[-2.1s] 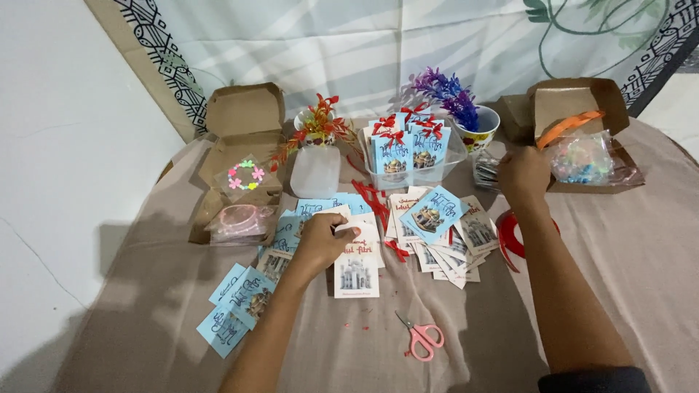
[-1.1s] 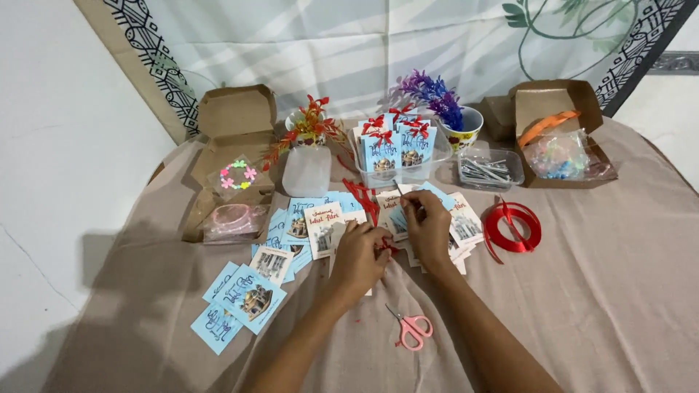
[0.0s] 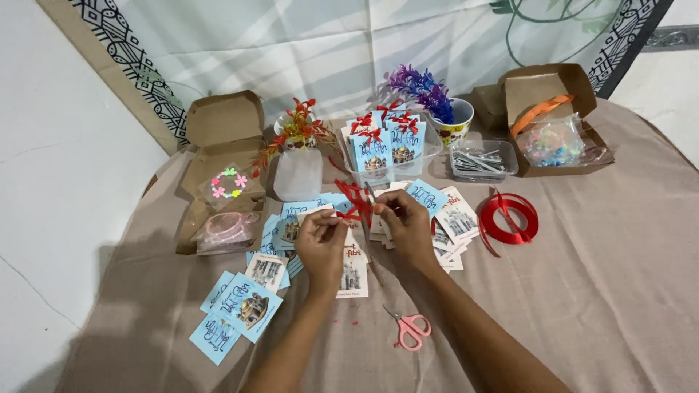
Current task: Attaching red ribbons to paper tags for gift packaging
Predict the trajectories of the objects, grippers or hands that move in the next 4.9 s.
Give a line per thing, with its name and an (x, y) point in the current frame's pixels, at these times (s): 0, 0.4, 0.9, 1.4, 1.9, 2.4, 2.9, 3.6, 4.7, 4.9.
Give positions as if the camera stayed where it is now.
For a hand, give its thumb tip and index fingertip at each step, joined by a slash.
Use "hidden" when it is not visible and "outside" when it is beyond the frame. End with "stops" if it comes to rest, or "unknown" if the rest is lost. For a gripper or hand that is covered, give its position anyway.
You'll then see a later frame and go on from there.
short red ribbon piece: (347, 216) (345, 217) (353, 219) (359, 218) (357, 220) (356, 220) (359, 219) stops
silver twist tie: (370, 193) (346, 219) (356, 222) hidden hidden hidden hidden (354, 212) stops
left hand: (347, 225)/(334, 212) (346, 223)/(333, 211) (352, 223)/(339, 211) (355, 223)/(341, 203) (358, 224)/(344, 204) (357, 222)/(344, 206) (356, 221)/(345, 206) (355, 221)/(350, 214) (355, 222)/(354, 219) (356, 222)/(354, 218)
right hand: (375, 207)/(374, 204) (349, 225)/(348, 223) (356, 225)/(355, 215) (359, 221)/(359, 215) (358, 222)/(356, 219) (356, 223)/(357, 222) (362, 221)/(363, 218) (360, 224)/(356, 210) stops

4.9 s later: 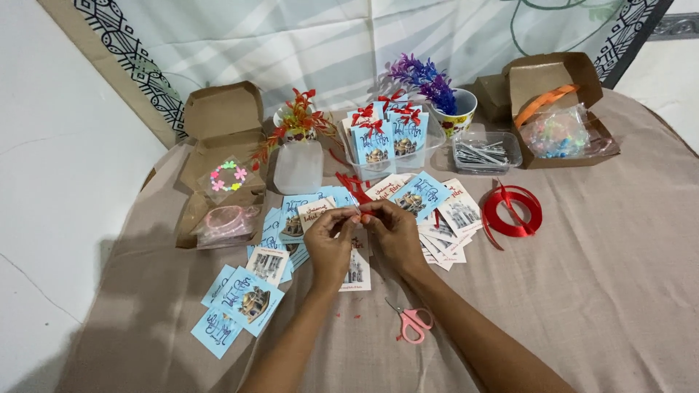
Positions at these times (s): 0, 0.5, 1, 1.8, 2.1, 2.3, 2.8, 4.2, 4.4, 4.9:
silver twist tie: (357, 209) (358, 209) (356, 210) (356, 209) (355, 211) (352, 210) (354, 215) (359, 224) stops
left hand: (357, 216)/(356, 212) (359, 220)/(355, 212) (362, 220)/(351, 206) (364, 220)/(347, 202) (355, 213)/(350, 208) (355, 211)/(353, 208) (349, 209)/(353, 213) (347, 208)/(350, 206) (336, 215)/(333, 204) (346, 250)/(342, 230)

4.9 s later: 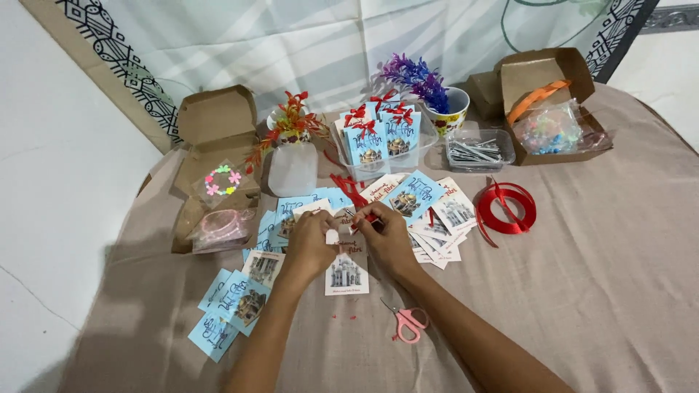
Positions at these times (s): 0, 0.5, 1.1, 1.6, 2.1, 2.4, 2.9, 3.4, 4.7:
white Idul Fitri paper tag: (347, 265) (346, 246) (345, 231) (348, 223) (349, 216) (352, 213) (355, 213) (354, 217) (353, 232)
short red ribbon piece: (364, 222) (359, 225) (365, 216) (361, 211) (364, 217) (365, 216) (360, 216) (347, 213) (352, 211)
silver twist tie: (352, 224) (343, 218) (353, 208) (352, 202) (354, 205) (355, 205) hidden hidden hidden
left hand: (341, 250)/(337, 230) (327, 224)/(328, 214) (334, 209)/(336, 205) (329, 207)/(331, 203) (335, 203)/(336, 198) (340, 206)/(341, 199) (347, 208)/(351, 202) (335, 197)/(344, 201) (335, 198)/(349, 208)
right hand: (354, 219)/(352, 221) (351, 221)/(350, 224) (362, 215)/(360, 217) (362, 208)/(361, 210) (358, 212)/(361, 213) (360, 213)/(358, 214) (363, 213)/(361, 215) (357, 210)/(351, 207) (356, 208)/(360, 204)

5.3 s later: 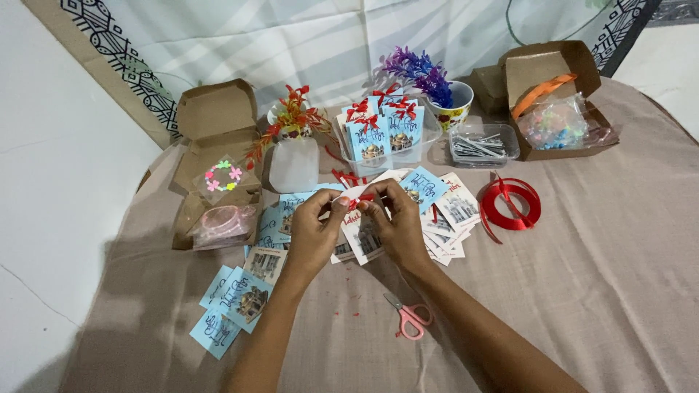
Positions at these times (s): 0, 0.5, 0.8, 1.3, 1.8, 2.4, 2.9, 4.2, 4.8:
left hand: (343, 195)/(351, 200) (357, 202)/(357, 200) (358, 203)/(357, 201) (348, 199)/(350, 199) (350, 201)/(350, 203) (358, 207)/(360, 207) (349, 198)/(350, 199) (351, 203)/(349, 198) (361, 209)/(357, 200)
right hand: (361, 201)/(363, 196) (363, 201)/(368, 194) (362, 202)/(367, 194) (362, 198)/(368, 192) (379, 193)/(372, 180) (362, 203)/(355, 191) (362, 199)/(358, 197) (359, 202)/(355, 200) (366, 196)/(363, 196)

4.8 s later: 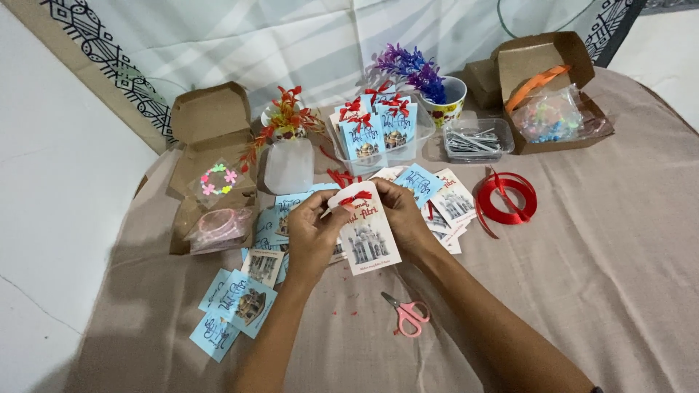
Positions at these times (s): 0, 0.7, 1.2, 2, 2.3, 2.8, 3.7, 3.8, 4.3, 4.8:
left hand: (354, 208)/(350, 199) (344, 202)/(341, 194) (339, 202)/(338, 194) (342, 205)/(341, 202) (338, 206)/(340, 205) (344, 204)/(351, 204) (340, 206)/(347, 198) (348, 211)/(352, 203) (342, 211)/(352, 201) (347, 213)/(352, 202)
right hand: (360, 194)/(356, 194) (348, 202)/(346, 199) (347, 210)/(341, 208) (384, 193)/(383, 185) (357, 203)/(358, 193) (357, 205)/(356, 203) (358, 213)/(358, 207) (359, 211)/(359, 207) (350, 216)/(360, 206) (357, 212)/(359, 208)

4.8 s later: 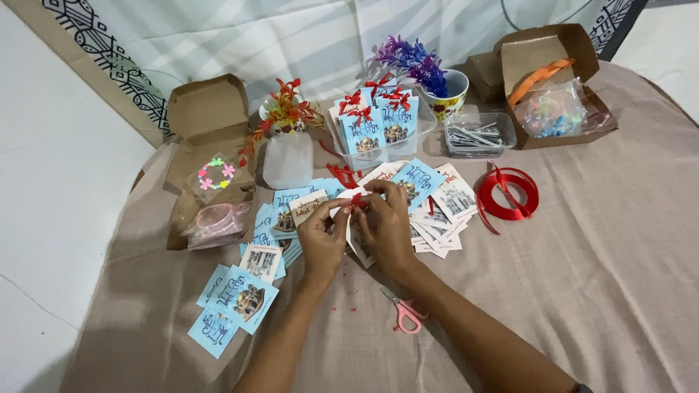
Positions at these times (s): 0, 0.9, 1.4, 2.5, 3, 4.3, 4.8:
right hand: (357, 209)/(359, 204) (351, 213)/(350, 204) (354, 211)/(352, 208) (353, 205)/(352, 195) (358, 202)/(357, 188) (359, 205)/(356, 205) (359, 205)/(363, 197)

